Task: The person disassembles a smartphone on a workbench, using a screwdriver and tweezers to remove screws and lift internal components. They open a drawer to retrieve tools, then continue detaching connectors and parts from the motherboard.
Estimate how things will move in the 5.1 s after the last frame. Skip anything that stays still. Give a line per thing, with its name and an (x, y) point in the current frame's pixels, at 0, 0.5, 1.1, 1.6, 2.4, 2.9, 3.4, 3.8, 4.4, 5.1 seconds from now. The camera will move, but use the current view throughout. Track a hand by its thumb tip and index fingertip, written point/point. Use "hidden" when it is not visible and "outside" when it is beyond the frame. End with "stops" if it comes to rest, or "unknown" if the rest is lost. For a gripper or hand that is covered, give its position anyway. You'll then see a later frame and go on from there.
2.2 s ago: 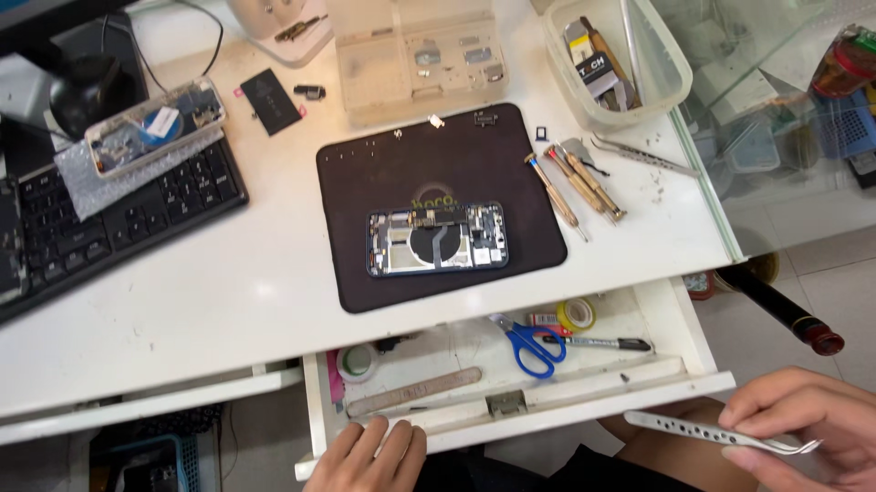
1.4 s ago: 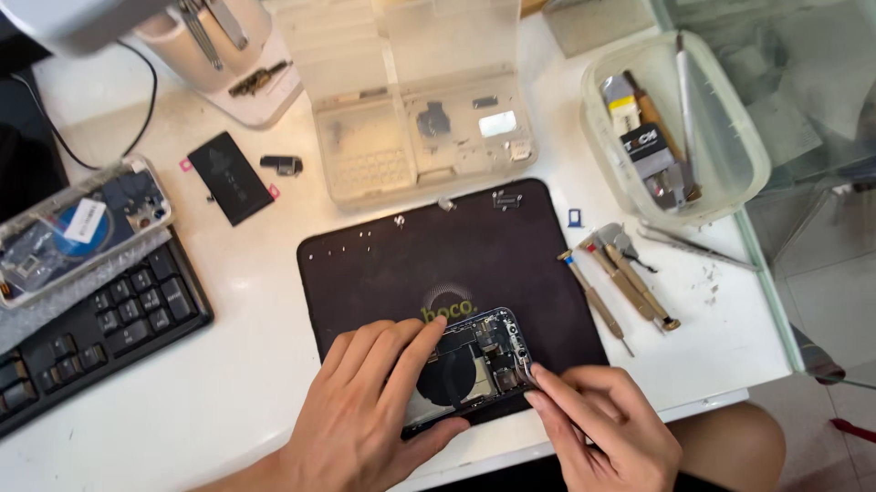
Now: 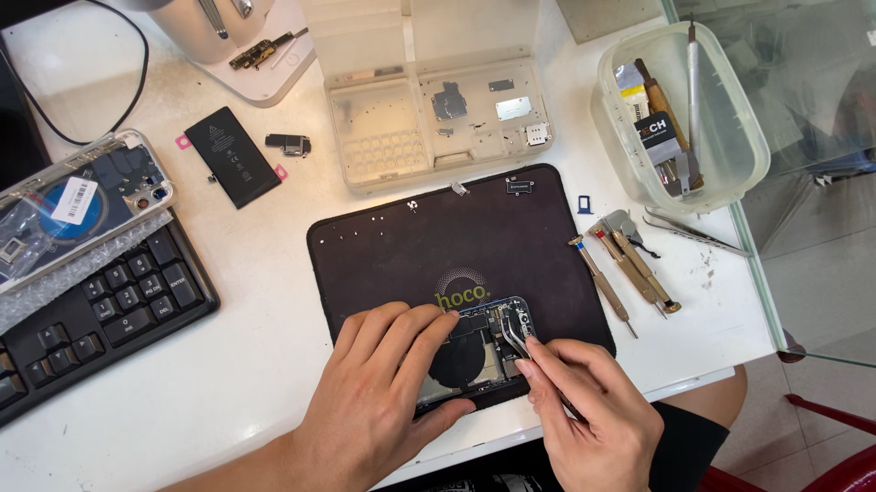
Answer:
left hand: (470, 414)/(447, 318) (468, 417)/(446, 319) (470, 417)/(444, 319) (466, 413)/(488, 327) (462, 404)/(506, 364) (463, 404)/(506, 366) (464, 404)/(503, 367) stops
right hand: (532, 366)/(538, 334) (532, 367)/(534, 334) (540, 370)/(541, 341) (544, 373)/(548, 344) (545, 372)/(543, 343) (540, 377)/(537, 344) stops

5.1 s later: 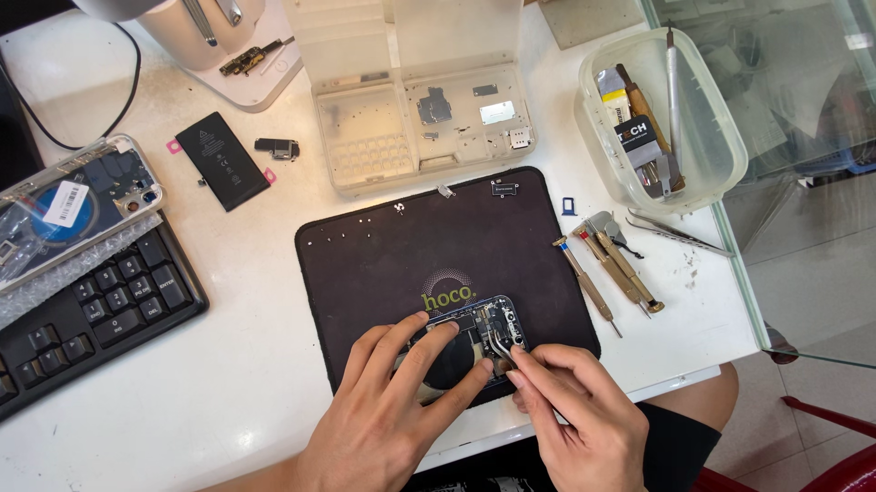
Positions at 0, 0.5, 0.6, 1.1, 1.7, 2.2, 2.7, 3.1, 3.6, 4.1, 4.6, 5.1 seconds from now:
curved tweezers with perforated handle: (531, 380) (531, 380) (532, 381) (530, 380) (526, 381) (534, 382) (530, 380) (525, 379) (524, 382) (521, 381) (528, 383) (593, 364)
right hand: (521, 378)/(519, 346) (525, 376)/(520, 344) (524, 375)/(520, 344) (522, 378)/(520, 345) (518, 382)/(517, 348) (525, 379)/(523, 348) (521, 374)/(521, 343) (518, 373)/(519, 342) (518, 375)/(519, 341) (511, 374)/(514, 344) (515, 376)/(522, 348) (582, 362)/(582, 333)

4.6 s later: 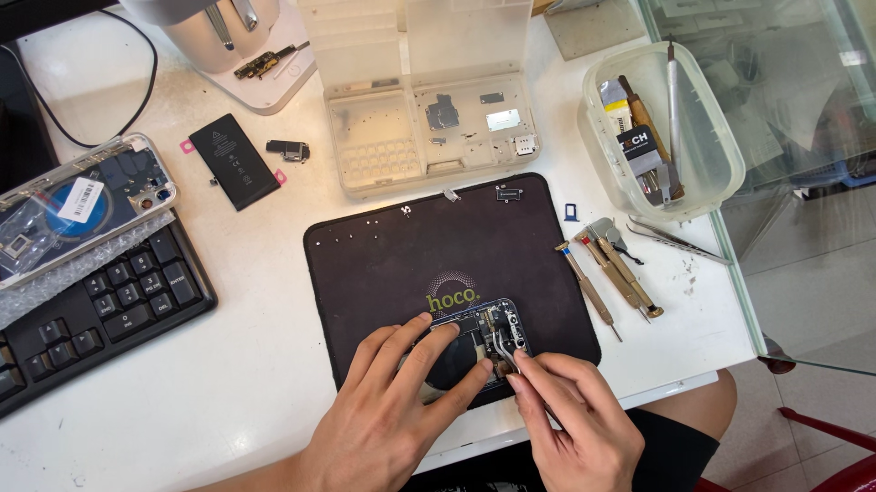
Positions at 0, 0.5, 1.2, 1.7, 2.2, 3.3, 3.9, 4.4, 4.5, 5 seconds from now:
curved tweezers with perforated handle: (530, 384) (593, 366) (584, 356) stops
left hand: (449, 403)/(484, 367) (451, 407)/(483, 354) (507, 395)/(500, 315) (507, 392)/(496, 317) (514, 389)/(498, 307) (520, 388)/(505, 309) (509, 392)/(486, 309) (505, 390)/(502, 317) (505, 390)/(502, 317) (473, 388)/(424, 276)
right hand: (517, 377)/(524, 349) (582, 364)/(583, 336) (572, 349)/(576, 321) (571, 348)/(575, 320) stops

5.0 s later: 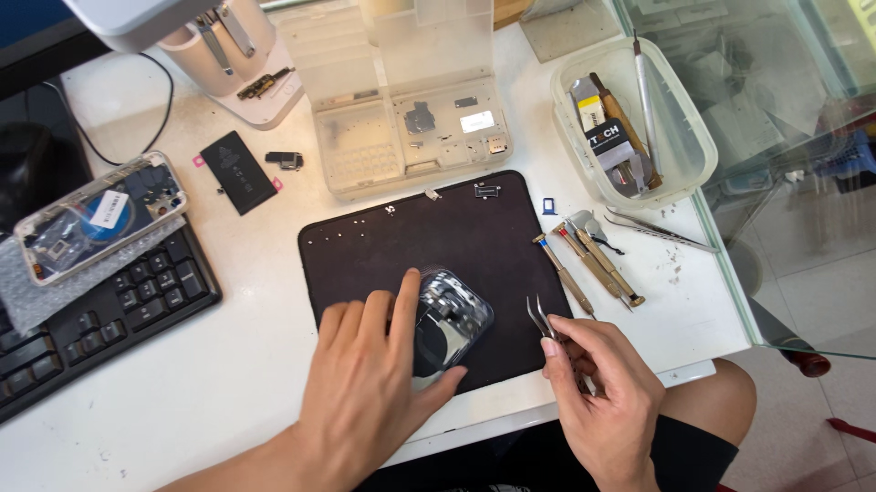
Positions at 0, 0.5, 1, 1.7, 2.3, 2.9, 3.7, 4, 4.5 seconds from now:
opened blue smartphone: (428, 342) (442, 370) (440, 370) (439, 366) stops
curved tweezers with perforated handle: (561, 347) (564, 347) (561, 345) (562, 344) (561, 345) (560, 346) (485, 390) stops
left hand: (459, 378)/(411, 271) (419, 335)/(428, 297) (419, 326)/(433, 296) (407, 321)/(416, 309) (411, 309)/(409, 302) (410, 316)/(410, 309) (413, 304)/(416, 292) (414, 306)/(414, 294) (415, 308)/(408, 301)
right hand: (550, 341)/(556, 313) (556, 342)/(565, 314) (556, 343)/(564, 314) (556, 341)/(564, 314) (554, 343)/(562, 317) (553, 344)/(561, 318) (466, 397)/(461, 373) stops

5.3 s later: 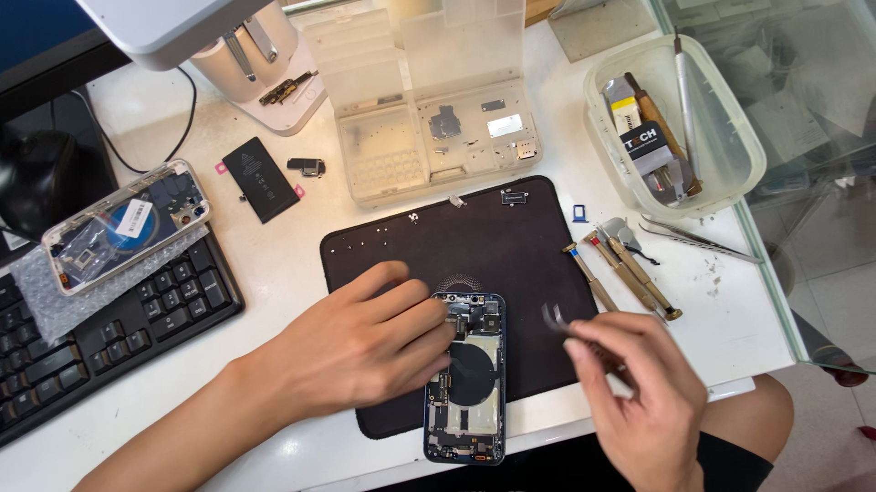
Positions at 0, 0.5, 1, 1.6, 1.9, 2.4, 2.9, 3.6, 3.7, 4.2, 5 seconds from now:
opened blue smartphone: (465, 379) (479, 381) (483, 381) (481, 385) (479, 386) (480, 385) (479, 389) (476, 388) stops
curved tweezers with perforated handle: (595, 353) (583, 309) (567, 317) stops
gold screwdriver with blue cap: (595, 284) (595, 284) (595, 284) (600, 289) (620, 249) (503, 307) (480, 320) hidden hidden hidden hidden
left hand: (436, 362)/(438, 333) (438, 415)/(433, 388) (452, 407)/(448, 369) (454, 396)/(451, 367) (452, 396)/(446, 368) (447, 394)/(436, 370) (445, 397)/(425, 379) (444, 398)/(422, 386) stops
right hand: (571, 348)/(578, 327) (564, 302)/(572, 277) (677, 283)/(680, 261) (586, 288)/(590, 266) (605, 266)/(621, 255) (501, 323)/(523, 261) (483, 338)/(483, 289) (454, 346)/(446, 307) (447, 349)/(448, 313) (484, 343)/(456, 326) (468, 342)/(489, 334)

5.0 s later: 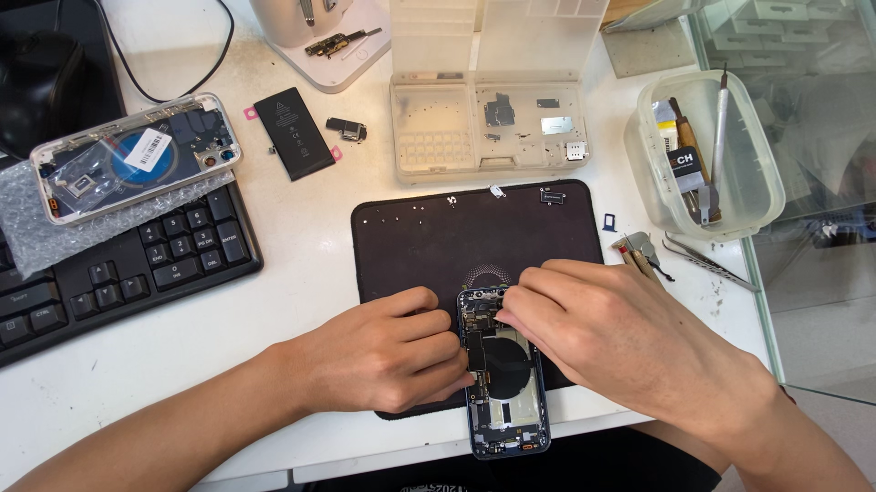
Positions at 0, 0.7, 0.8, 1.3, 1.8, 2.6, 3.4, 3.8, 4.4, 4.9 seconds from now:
gold screwdriver with blue cap: hidden hidden hidden hidden (519, 305) (572, 290) (584, 279) (578, 280) (615, 261) (614, 262)
left hand: (469, 380)/(451, 362) (469, 376)/(447, 360) (470, 377)/(447, 360) (472, 376)/(447, 362) (469, 377)/(446, 363) (494, 326)/(488, 309) (456, 280)/(459, 258) (509, 303)/(500, 290) (504, 105)/(503, 100) (500, 100)/(501, 96)
right hand: (512, 325)/(536, 318) (539, 333)/(501, 304) (533, 338)/(489, 302) (521, 328)/(495, 283) (527, 320)/(497, 273) (564, 304)/(567, 234) (584, 289)/(592, 228) (575, 287)/(582, 228) (611, 266)/(627, 215) (611, 265)/(627, 217)

